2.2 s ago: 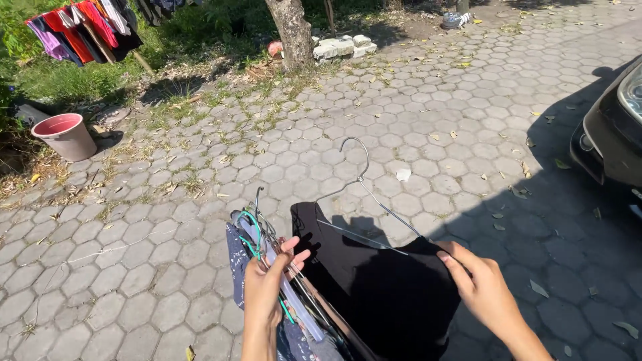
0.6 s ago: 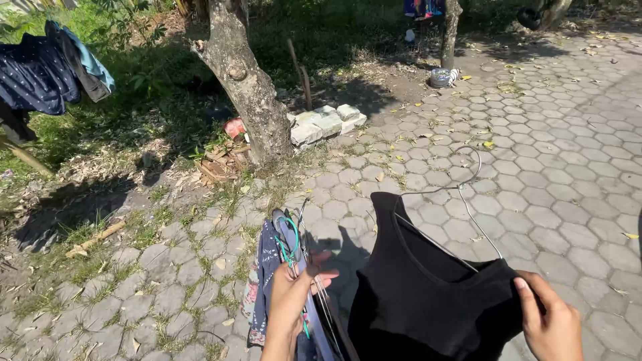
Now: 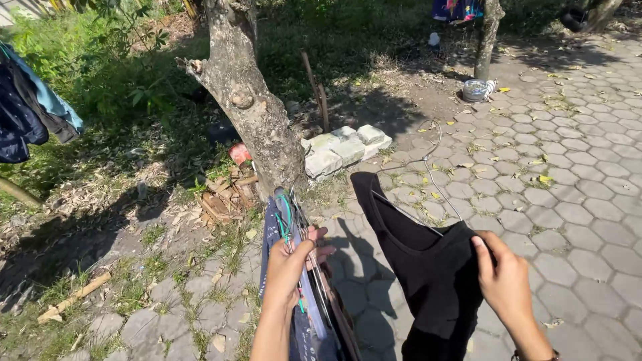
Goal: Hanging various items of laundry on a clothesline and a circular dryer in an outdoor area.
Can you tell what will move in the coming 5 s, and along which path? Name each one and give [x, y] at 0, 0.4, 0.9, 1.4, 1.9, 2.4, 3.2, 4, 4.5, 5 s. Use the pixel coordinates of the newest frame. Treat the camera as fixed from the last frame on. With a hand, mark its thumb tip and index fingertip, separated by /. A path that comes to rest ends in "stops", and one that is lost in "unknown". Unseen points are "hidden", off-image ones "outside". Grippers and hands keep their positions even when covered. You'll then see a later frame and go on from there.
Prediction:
black tank top on wire hanger: [433, 281] [363, 175] [356, 112] [341, 53] [317, 23] [300, 6] [296, 3] outside stops
brown T-shirt on hanger: hidden hidden hidden hidden [309, 32] [301, 26] [299, 15] [312, 25] [338, 35] [359, 32]
black shorts with grey waistband on lilac hanger: [316, 311] [308, 185] [310, 104] [308, 60] [301, 40] [295, 34] [291, 25] [302, 33] stops
bunch of patterned clothes on hangers: [299, 286] [294, 168] [301, 93] [305, 52] [296, 36] [290, 29] [288, 20] [295, 30] stops
left hand: [311, 241]/[319, 233] [309, 150]/[314, 146] [311, 82]/[316, 76] [306, 40]/[309, 37] [298, 17]/[301, 16] [290, 9]/[292, 8] outside [293, 7]/[294, 7] [293, 10]/[295, 10] [294, 10]/[296, 12]
right hand: [478, 241]/[477, 237] [402, 142]/[404, 139] [384, 81]/[386, 81] [354, 26]/[355, 25] outside outside outside [303, 16]/[300, 17] [349, 20]/[346, 20] outside/[370, 3]

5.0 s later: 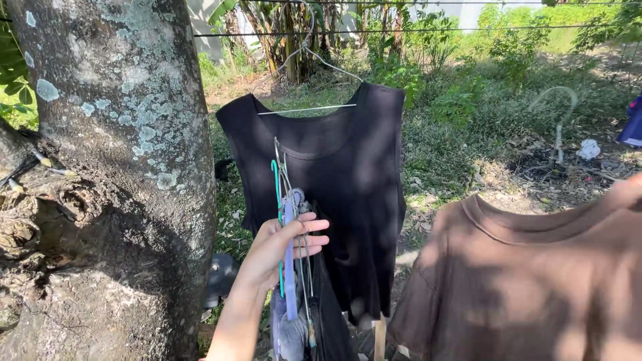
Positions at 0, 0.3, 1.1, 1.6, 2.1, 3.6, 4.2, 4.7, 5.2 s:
brown T-shirt on hanger: [532, 291] [509, 269] [376, 194] [347, 169] [336, 194] [314, 141] stops
black T-shirt on hanger: hidden hidden hidden hidden hidden [339, 319] [459, 339] [518, 328] [560, 253]
floral top on wire hanger: hidden hidden hidden hidden hidden hidden [354, 336] [359, 315] [312, 307]
black shorts with grey waistband on lilac hanger: [293, 331] [293, 330] [252, 287] [265, 273] [257, 270] [318, 317] [316, 360] [315, 357] [290, 350]
bunch of patterned clothes on hangers: [299, 296] [284, 300] [250, 260] [250, 254] [245, 252] [291, 316] [324, 321] [332, 320] [292, 313]
left hand: [300, 222]/[313, 216] [292, 220]/[298, 210] [253, 216]/[261, 210] [258, 195]/[258, 189] [255, 201]/[255, 199] [293, 206]/[302, 197] [329, 248]/[340, 237] [338, 248]/[350, 239] [304, 247]/[314, 233]
right hand: [619, 202]/[596, 205] [500, 161]/[490, 162] [345, 95]/[334, 93] [321, 70]/[318, 73] [319, 105]/[320, 110] [320, 269]/[308, 270] [479, 288]/[482, 300] [607, 286]/[609, 286] [599, 164]/[591, 175]

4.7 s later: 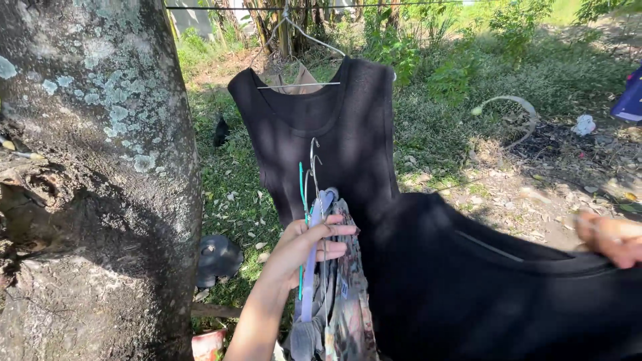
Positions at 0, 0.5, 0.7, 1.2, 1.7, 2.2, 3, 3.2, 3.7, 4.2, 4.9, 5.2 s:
black T-shirt on hanger: [502, 301] [543, 229] [487, 187] [343, 139] [349, 149] stops
floral top on wire hanger: [349, 291] [305, 286] [294, 255] [284, 280] outside [440, 348] [586, 291] [572, 253] [443, 170] [348, 124] [365, 141] [387, 141]
black shorts with grey waistband on lilac hanger: [306, 331] [282, 325] [253, 322] [233, 269] outside outside [483, 331] [470, 292] [412, 284] [365, 209] [390, 301] [402, 345]
bunch of patterned clothes on hangers: [323, 296] [283, 290] [268, 290] [247, 294] outside outside [473, 290] [455, 275] [402, 265] [364, 217] [376, 279] [391, 314]
left hand: [328, 227]/[341, 218] [294, 227]/[305, 214] [270, 237]/[283, 225] [242, 291]/[256, 261] [288, 322]/[296, 295] outside/[442, 342] [481, 226]/[472, 214] [458, 220]/[446, 212] [406, 208]/[393, 205] [385, 230]/[381, 221] [377, 224]/[372, 217] [376, 232]/[371, 223]
right hand: [587, 260]/[589, 260] [584, 141]/[576, 152] [500, 61]/[493, 73] [357, 62]/[353, 72] [384, 177]/[395, 159] outside [577, 281]/[566, 277] [552, 210]/[539, 212] [418, 103]/[412, 108] [334, 51]/[333, 56] [359, 117]/[362, 100] [399, 257]/[385, 257]

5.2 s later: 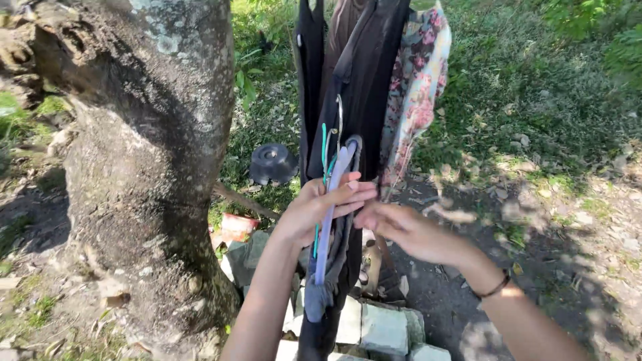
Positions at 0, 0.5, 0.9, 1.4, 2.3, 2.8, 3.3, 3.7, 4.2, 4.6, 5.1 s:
black shorts with grey waistband on lilac hanger: [323, 301] [266, 294] outside outside outside outside outside outside outside outside outside
bunch of patterned clothes on hangers: [329, 271] [194, 329] outside outside outside outside outside outside outside outside outside
left hand: [353, 189]/[362, 179] [190, 289]/[216, 271] outside outside outside outside outside outside outside outside outside
right hand: [372, 225]/[363, 219] outside/[175, 346] outside outside outside outside outside outside outside outside outside

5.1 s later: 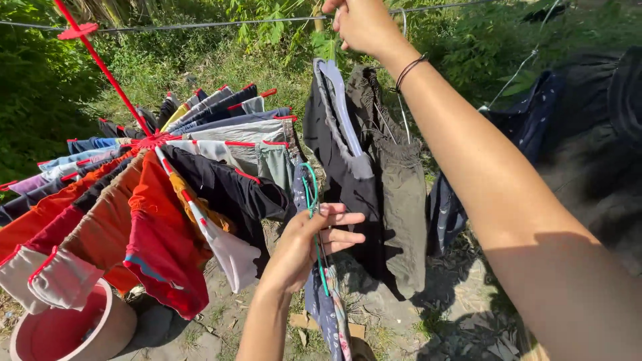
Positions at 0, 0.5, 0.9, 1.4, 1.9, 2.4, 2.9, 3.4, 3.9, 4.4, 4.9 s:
black shorts with grey waistband on lilac hanger: [346, 180] [328, 171] [335, 174] [337, 186] stops
bunch of patterned clothes on hangers: [323, 296] [315, 322] [350, 348] outside outside outside outside outside [24, 317] [13, 319] outside
red circular dryer with clothes: [150, 191] [150, 191] [150, 191] [150, 191] [150, 191] [186, 180] [198, 184] [141, 183] [159, 186] [192, 198] [146, 175]
left hand: [323, 209]/[342, 212] [327, 223]/[347, 222] [358, 247]/[376, 242] [345, 317]/[370, 303] outside/[155, 340] outside/[14, 289] outside outside outside outside outside/[35, 308]
right hand: [341, 11]/[326, 12] [328, 66]/[336, 67] [351, 175]/[353, 132] [390, 320]/[384, 312] [197, 240]/[196, 244] [152, 139]/[159, 129] [138, 106]/[148, 102] [72, 99]/[82, 100] [79, 102]/[89, 101] [98, 141]/[119, 109] [98, 186]/[95, 163]

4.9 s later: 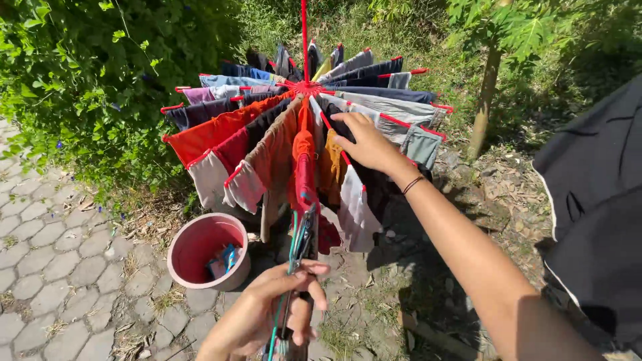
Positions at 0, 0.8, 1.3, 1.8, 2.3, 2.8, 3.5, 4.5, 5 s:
bunch of patterned clothes on hangers: [296, 306] outside outside outside outside outside outside hidden hidden
left hand: [300, 276]/[326, 274] [535, 360]/[548, 342] outside outside outside outside outside unknown
right hand: [335, 147]/[335, 121] outside outside unknown

